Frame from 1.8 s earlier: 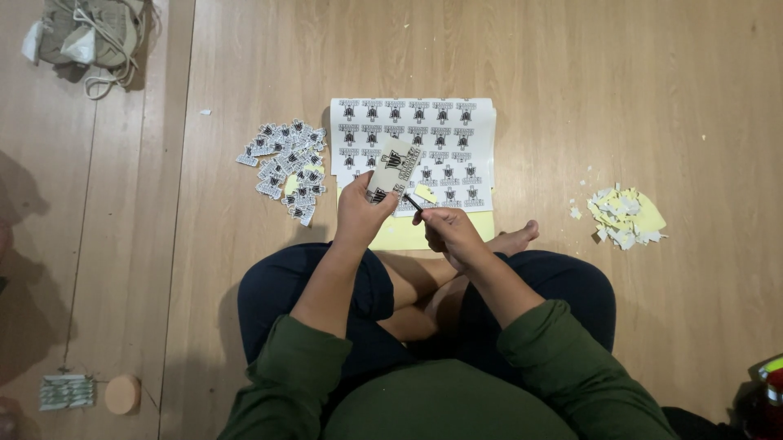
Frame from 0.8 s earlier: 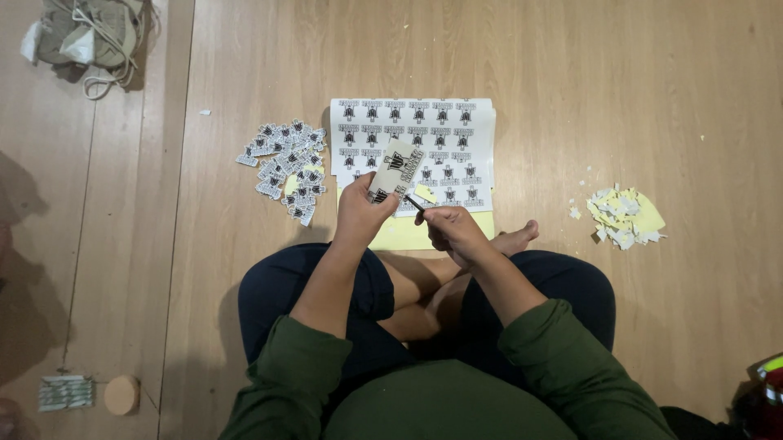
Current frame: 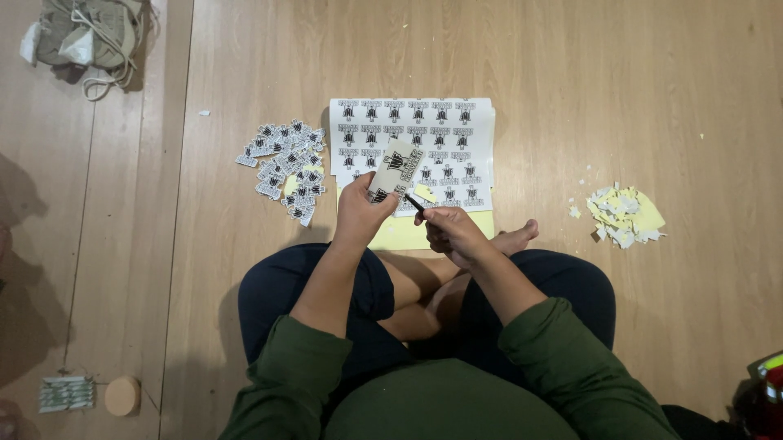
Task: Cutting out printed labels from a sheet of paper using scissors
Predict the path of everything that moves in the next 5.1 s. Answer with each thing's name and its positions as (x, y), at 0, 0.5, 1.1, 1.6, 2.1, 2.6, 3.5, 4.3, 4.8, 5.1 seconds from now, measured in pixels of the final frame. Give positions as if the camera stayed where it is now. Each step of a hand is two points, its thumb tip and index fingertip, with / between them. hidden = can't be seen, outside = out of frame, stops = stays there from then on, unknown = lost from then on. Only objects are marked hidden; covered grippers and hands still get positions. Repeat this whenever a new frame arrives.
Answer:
small paper strip with two printed labels: (394, 172) (393, 173) (393, 174) (392, 175) (392, 174) (394, 191) (409, 199) (393, 167) stops
left hand: (393, 194)/(390, 191) (394, 194)/(390, 191) (392, 196)/(389, 192) (392, 196)/(390, 191) (393, 198)/(389, 191) (415, 202)/(405, 194) (432, 199)/(418, 195) (396, 181)/(392, 182) (399, 180)/(395, 186) (403, 184)/(396, 189)
right hand: (425, 210)/(423, 227) (426, 210)/(421, 225) (424, 212)/(425, 226) (424, 213)/(425, 225) (424, 212)/(424, 227) (432, 209)/(429, 218) (431, 206)/(424, 211) (424, 210)/(419, 200) stops

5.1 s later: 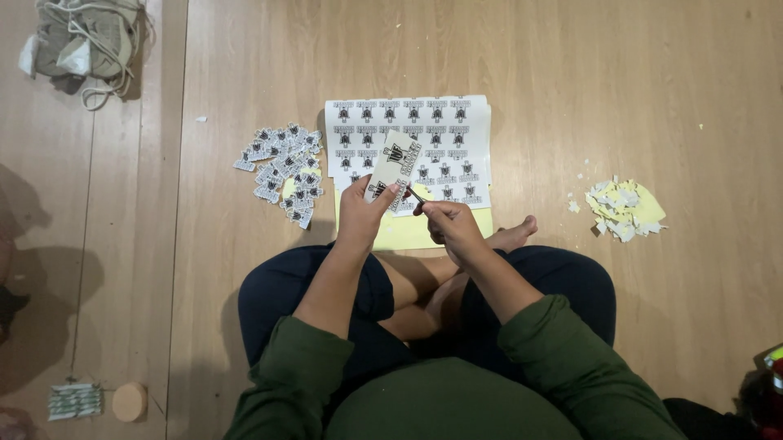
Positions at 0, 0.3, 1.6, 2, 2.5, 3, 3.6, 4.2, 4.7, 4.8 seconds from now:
small paper strip with two printed labels: (391, 170) (392, 171) (392, 172) (393, 172) (394, 172) (393, 170) (394, 169) (399, 177) (406, 195) (406, 196)
left hand: (399, 185)/(393, 190) (399, 185)/(393, 187) (399, 186)/(393, 183) (400, 187)/(394, 180) (401, 186)/(394, 178) (401, 186)/(388, 178) (400, 183)/(395, 181) (412, 188)/(405, 186) (425, 196)/(419, 200) (424, 197)/(416, 199)
right hand: (427, 206)/(417, 206) (427, 206)/(418, 208) (426, 204)/(421, 219) (428, 207)/(419, 216) (428, 206)/(420, 215) (426, 205)/(420, 216) (432, 201)/(421, 211) (433, 201)/(420, 206) (429, 202)/(433, 220) (429, 201)/(434, 218)

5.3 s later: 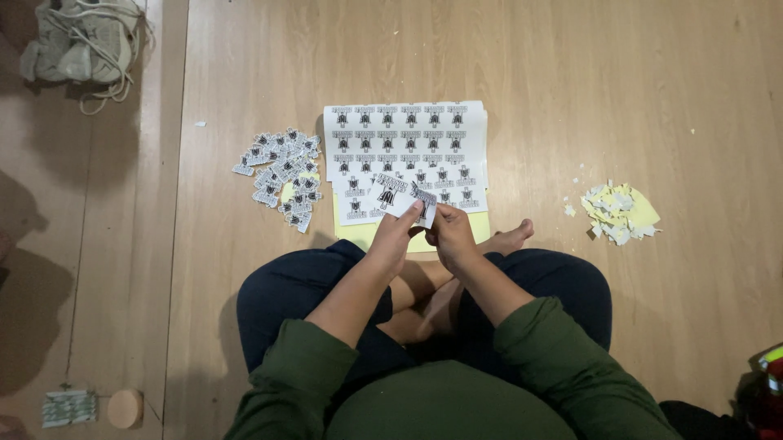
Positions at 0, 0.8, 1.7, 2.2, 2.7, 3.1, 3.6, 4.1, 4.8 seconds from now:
small paper strip with two printed labels: (403, 200) (409, 202) (410, 186) (415, 190) (418, 190) (420, 188) (420, 190) (420, 190) (402, 188)
small black scissors (thread snips): hidden hidden (452, 185) (454, 197) (451, 199) (450, 197) (450, 199) (450, 201) (431, 207)
left hand: (426, 203)/(417, 204) (425, 204)/(432, 221) (409, 200)/(399, 192) (409, 204)/(403, 197) (413, 206)/(407, 200) (412, 201)/(407, 196) (415, 203)/(411, 197) (411, 202)/(410, 199) (407, 204)/(404, 195)
right hand: (427, 204)/(422, 217) (425, 208)/(422, 214) (454, 192)/(440, 189) (434, 203)/(430, 199) (431, 205)/(435, 206) (434, 204)/(433, 207) (431, 206)/(438, 210) (429, 208)/(437, 211) (441, 202)/(429, 218)

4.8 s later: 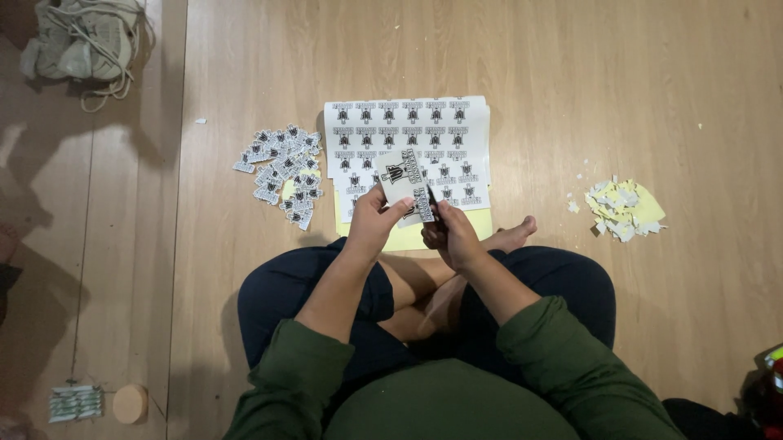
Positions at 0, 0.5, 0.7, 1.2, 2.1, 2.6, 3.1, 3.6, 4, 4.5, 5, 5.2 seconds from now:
small paper strip with two printed labels: (405, 187) (406, 189) (406, 189) (409, 204) (410, 205) (416, 206) (419, 205) (424, 191) (424, 190) (422, 200) (403, 190) (404, 193)
small black scissors (thread snips): (434, 207) (434, 206) (434, 206) (432, 202) (428, 195) (429, 192) (436, 190) (458, 193) (456, 196) (453, 200) (430, 215) (430, 214)
left hand: (410, 203)/(407, 194) (412, 204)/(411, 195) (412, 204)/(409, 196) (423, 215)/(414, 210) (426, 213)/(415, 210) (435, 213)/(421, 207) (434, 210)/(426, 207) (422, 205)/(415, 207) (415, 200)/(410, 214) (425, 211)/(421, 216) (408, 199)/(409, 211) (408, 203)/(406, 217)
right hand: (444, 202)/(432, 218) (441, 200)/(433, 216) (441, 201)/(434, 218) (427, 205)/(429, 217) (430, 206)/(431, 219) (434, 204)/(433, 217) (449, 192)/(439, 207) (440, 197)/(441, 199) (446, 203)/(443, 205) (440, 210)/(447, 218) (436, 215)/(428, 229) (437, 213)/(430, 229)

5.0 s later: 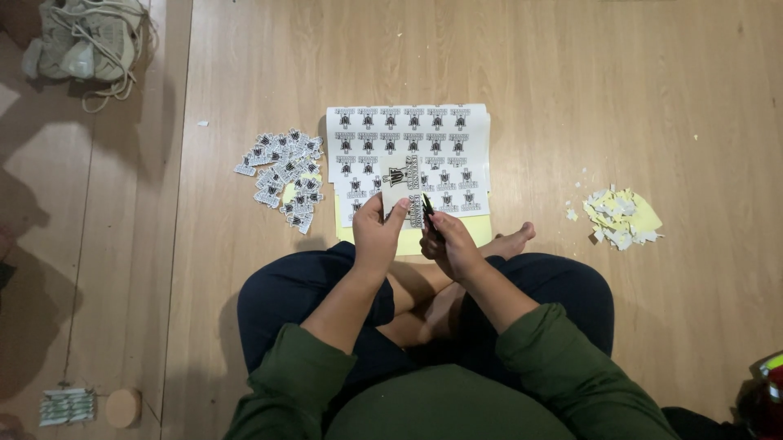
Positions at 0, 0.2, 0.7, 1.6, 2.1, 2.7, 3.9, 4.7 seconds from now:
small black scissors (thread snips): (429, 215) (429, 214) (428, 213) (429, 212) (429, 212) (429, 214) (423, 219) (417, 226)
left hand: (407, 199)/(409, 211) (407, 203)/(406, 217) (409, 204)/(407, 220) (410, 204)/(409, 220) (407, 202)/(407, 220) (404, 200)/(401, 219) (402, 198)/(386, 207) (390, 202)/(376, 210)

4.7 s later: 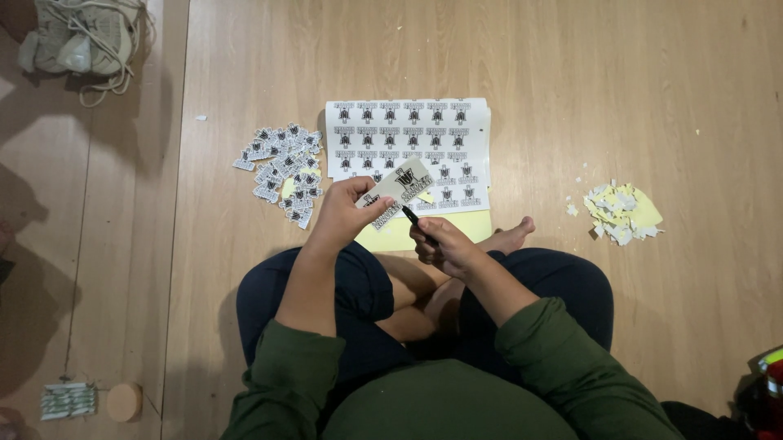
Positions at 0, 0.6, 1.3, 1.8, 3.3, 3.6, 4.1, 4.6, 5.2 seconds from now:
small paper strip with two printed labels: (393, 192) (393, 193) (400, 183) (400, 184) (402, 185) (399, 186) (398, 195) (392, 172) (432, 179)
small black scissors (thread snips): (417, 225) (416, 223) (424, 214) (424, 214) (427, 216) (424, 216) (422, 217) (425, 214) (474, 180)
left hand: (390, 201)/(376, 209) (390, 199)/(375, 210) (401, 194)/(381, 208) (402, 193)/(382, 211) (405, 194)/(387, 212) (403, 198)/(380, 213) (396, 206)/(387, 205) (375, 173)/(372, 175) (427, 201)/(403, 206)
right hand: (422, 216)/(426, 237) (420, 217)/(425, 238) (428, 207)/(430, 228) (430, 207)/(430, 230) (430, 206)/(434, 228) (429, 209)/(431, 229) (425, 210)/(416, 221) (414, 221)/(415, 213) (454, 182)/(462, 194)

